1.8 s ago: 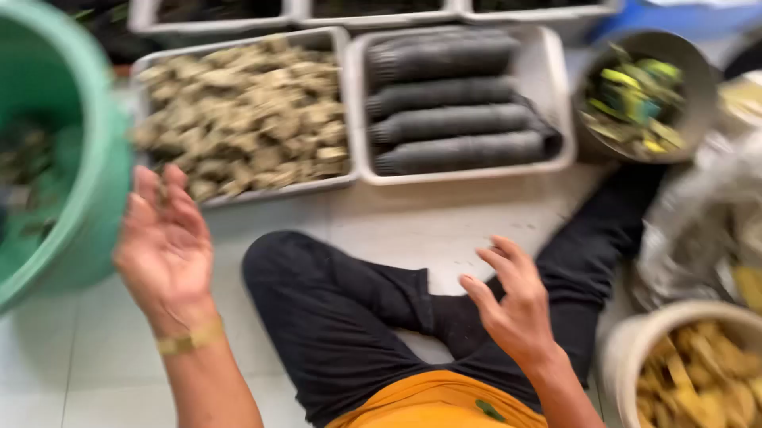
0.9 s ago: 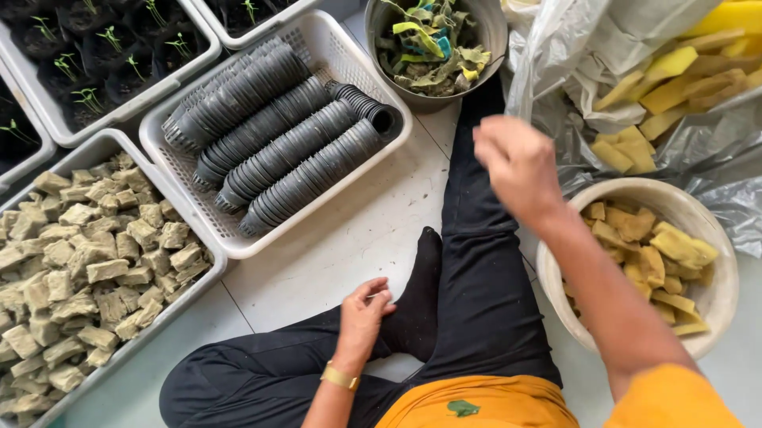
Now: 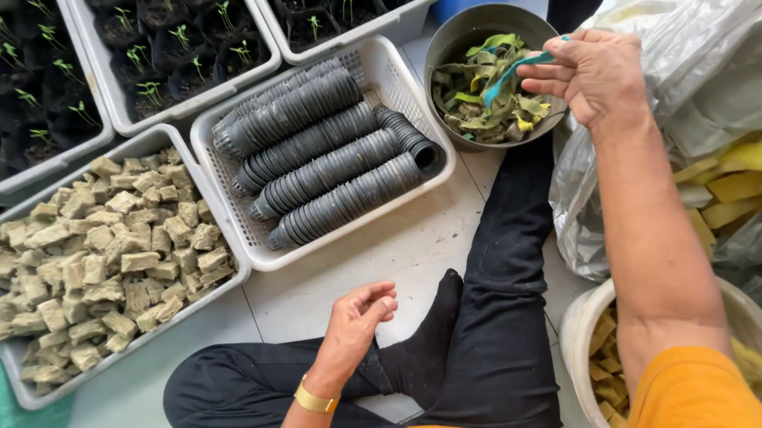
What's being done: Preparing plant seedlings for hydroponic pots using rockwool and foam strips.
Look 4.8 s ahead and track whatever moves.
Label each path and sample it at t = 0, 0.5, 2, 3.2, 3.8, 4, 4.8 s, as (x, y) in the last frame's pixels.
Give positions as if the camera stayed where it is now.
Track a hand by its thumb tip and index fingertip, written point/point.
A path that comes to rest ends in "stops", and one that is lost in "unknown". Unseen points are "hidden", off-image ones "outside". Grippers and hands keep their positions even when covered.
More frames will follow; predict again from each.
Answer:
teal fabric strip: (510, 71) (550, 19) (301, 343) (330, 402) (323, 419) (328, 404) (348, 393)
left hand: (388, 296)/(393, 282) (408, 191)/(406, 175) (303, 315)/(322, 310) (344, 360)/(363, 355) (347, 364)/(366, 354) (351, 361)/(367, 347) (375, 360)/(388, 343)
right hand: (554, 39)/(554, 47) outside (458, 175)/(448, 172) (375, 348)/(370, 337) (371, 356)/(355, 353) (382, 354)/(367, 337) (372, 346)/(375, 341)

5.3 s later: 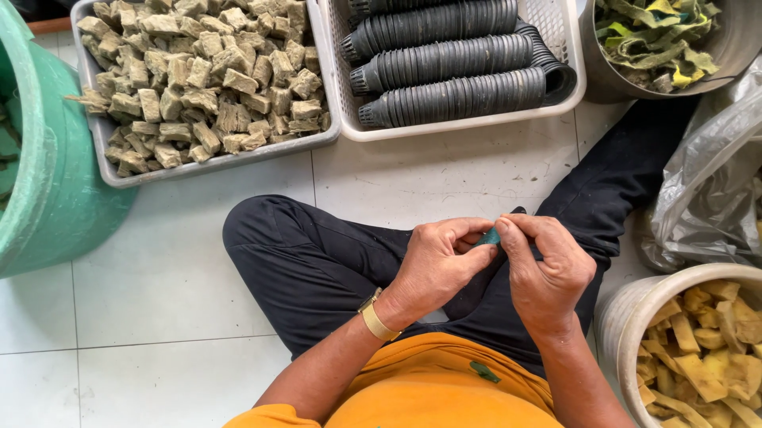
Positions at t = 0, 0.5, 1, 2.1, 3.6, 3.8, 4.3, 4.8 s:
teal fabric strip: (487, 239) (474, 253) (479, 250) (464, 231) (454, 218) (460, 223) (449, 201) (453, 212)
left hand: (496, 250)/(499, 227) (483, 237)/(490, 234) (486, 232)/(491, 228) (451, 207)/(461, 211) (438, 201)/(442, 202) (441, 203)/(444, 204) (425, 193)/(434, 192) (430, 197)/(439, 197)
right hand: (504, 219)/(510, 216) (526, 223)/(506, 214) (540, 223)/(546, 210) (505, 212)/(510, 211) (485, 238)/(490, 239) (506, 218)/(514, 202) (494, 221)/(497, 208) (516, 206)/(518, 209)

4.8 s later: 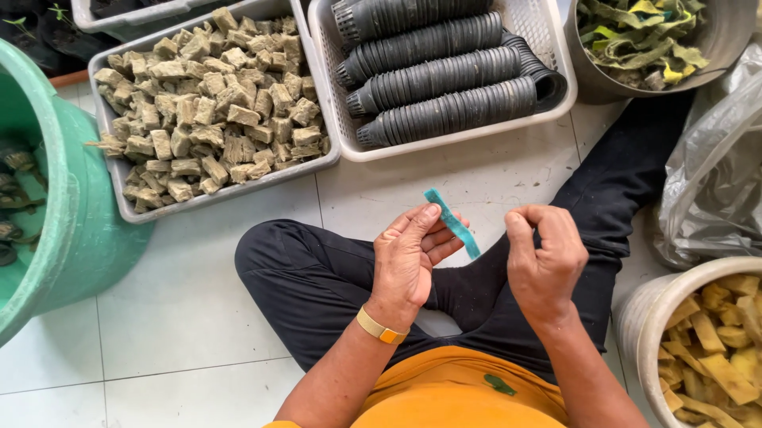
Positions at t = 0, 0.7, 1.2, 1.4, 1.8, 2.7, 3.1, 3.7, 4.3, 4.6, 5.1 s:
teal fabric strip: (454, 224) (414, 236) (422, 267) (417, 245) (413, 232) (441, 250) (470, 263) outside (680, 320) (712, 367) (715, 299)
yellow foam strip: hidden hidden hidden hidden hidden hidden hidden hidden hidden (686, 307) (592, 293)
yellow foam strip: hidden hidden hidden hidden hidden hidden hidden hidden hidden (710, 343) (627, 268)
left hand: (430, 210)/(439, 210) (397, 214)/(411, 213) (417, 258)/(423, 271) (406, 227)/(424, 227) (388, 218)/(400, 211) (445, 225)/(451, 225) (473, 247)/(475, 240) (508, 272)/(507, 266) (653, 333)/(640, 327) (647, 301)/(639, 287) (602, 261)/(621, 239)
right hand: (514, 213)/(517, 216) (518, 233)/(526, 232) (433, 285)/(440, 271) (466, 257)/(467, 258) (441, 262)/(437, 249) (458, 233)/(452, 222) (490, 234)/(482, 230) outside (680, 325)/(684, 318) (716, 359)/(713, 353) (722, 309)/(726, 292)

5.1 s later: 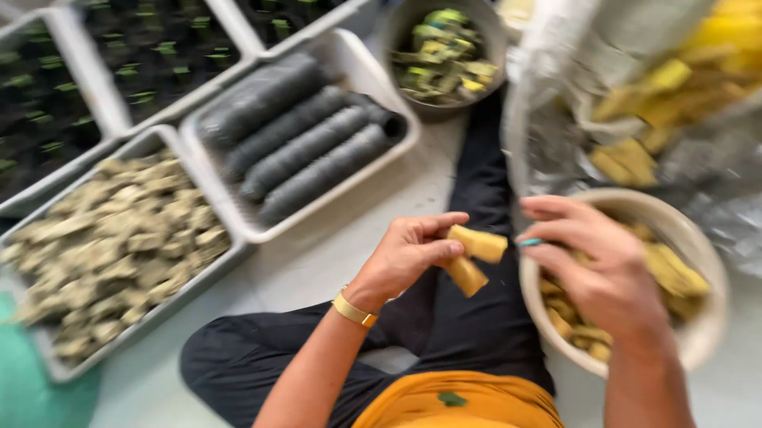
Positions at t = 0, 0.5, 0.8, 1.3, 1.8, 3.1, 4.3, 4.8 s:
teal fabric strip: (529, 243) (330, 284) (324, 265) (315, 273) (332, 275) (309, 263) (75, 315) (91, 309)
yellow foam strip: (464, 273) (337, 241) (325, 242) (316, 253) (321, 248) (314, 247) (49, 304) (73, 292)
yellow foam strip: (479, 243) (308, 219) (306, 232) (308, 262) (310, 289) (306, 296) (83, 343) (95, 335)
left hand: (456, 245)/(468, 220) (308, 247)/(298, 224) (305, 257)/(296, 233) (312, 278)/(315, 251) (311, 264)/(315, 241) (300, 260)/(307, 255) (55, 328)/(38, 327) (80, 309)/(65, 309)
right hand: (536, 248)/(532, 235) (341, 285)/(325, 273) (330, 271)/(321, 259) (323, 273)/(317, 262) (333, 266)/(324, 254) (312, 271)/(308, 223) (181, 245)/(171, 239) (178, 240)/(173, 232)

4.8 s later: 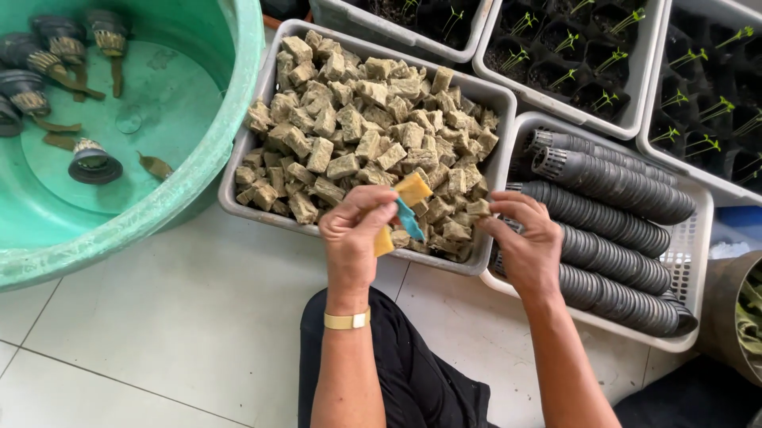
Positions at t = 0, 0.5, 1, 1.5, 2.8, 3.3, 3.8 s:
teal fabric strip: (407, 219) (455, 224) (464, 234) (597, 302) outside outside outside
yellow foam strip: (411, 190) (464, 209) (472, 219) (609, 288) outside outside outside
yellow foam strip: (382, 241) (413, 252) (442, 262) hidden outside outside hidden
beige rockwool cube: (479, 208) (463, 243) (464, 254) (607, 331) outside outside outside
left hand: (390, 204)/(391, 197) (450, 226)/(460, 214) (457, 227)/(464, 219) (588, 307)/(607, 300) outside outside outside
right hand: (483, 220)/(485, 209) (478, 246)/(473, 232) (478, 265)/(476, 240) (624, 337)/(607, 314) outside outside outside

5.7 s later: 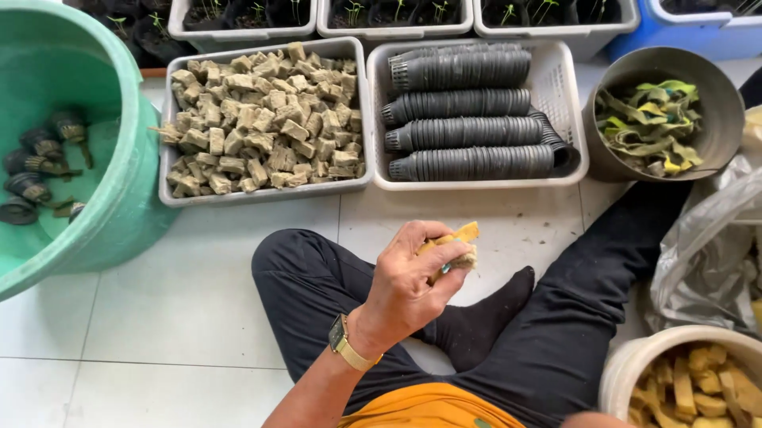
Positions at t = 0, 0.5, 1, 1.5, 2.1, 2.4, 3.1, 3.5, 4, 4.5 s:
teal fabric strip: (445, 269) (483, 287) (474, 280) (472, 272) (470, 261) (476, 262) (473, 262) (477, 248) (474, 251) (478, 268)
yellow foam strip: (457, 237) (491, 234) (480, 232) (465, 242) (484, 241) (485, 247) (494, 260) (498, 254) (490, 259) (497, 268)
yellow foam strip: hidden (440, 279) (441, 278) (442, 278) (443, 278) (444, 278) (461, 297) (474, 282) (485, 282) (486, 289)
beige rockwool cube: (463, 258) (469, 242) (467, 245) (471, 261) (481, 278) (485, 274) (482, 268) (480, 254) (474, 257) (480, 275)
left hand: (463, 269)/(465, 249) (458, 244)/(468, 236) (462, 253)/(464, 238) (470, 274)/(471, 247) (460, 270)/(480, 241) (466, 272)/(472, 246) (480, 289)/(480, 249) (456, 269)/(464, 237) (464, 272)/(461, 244) (466, 294)/(470, 262)

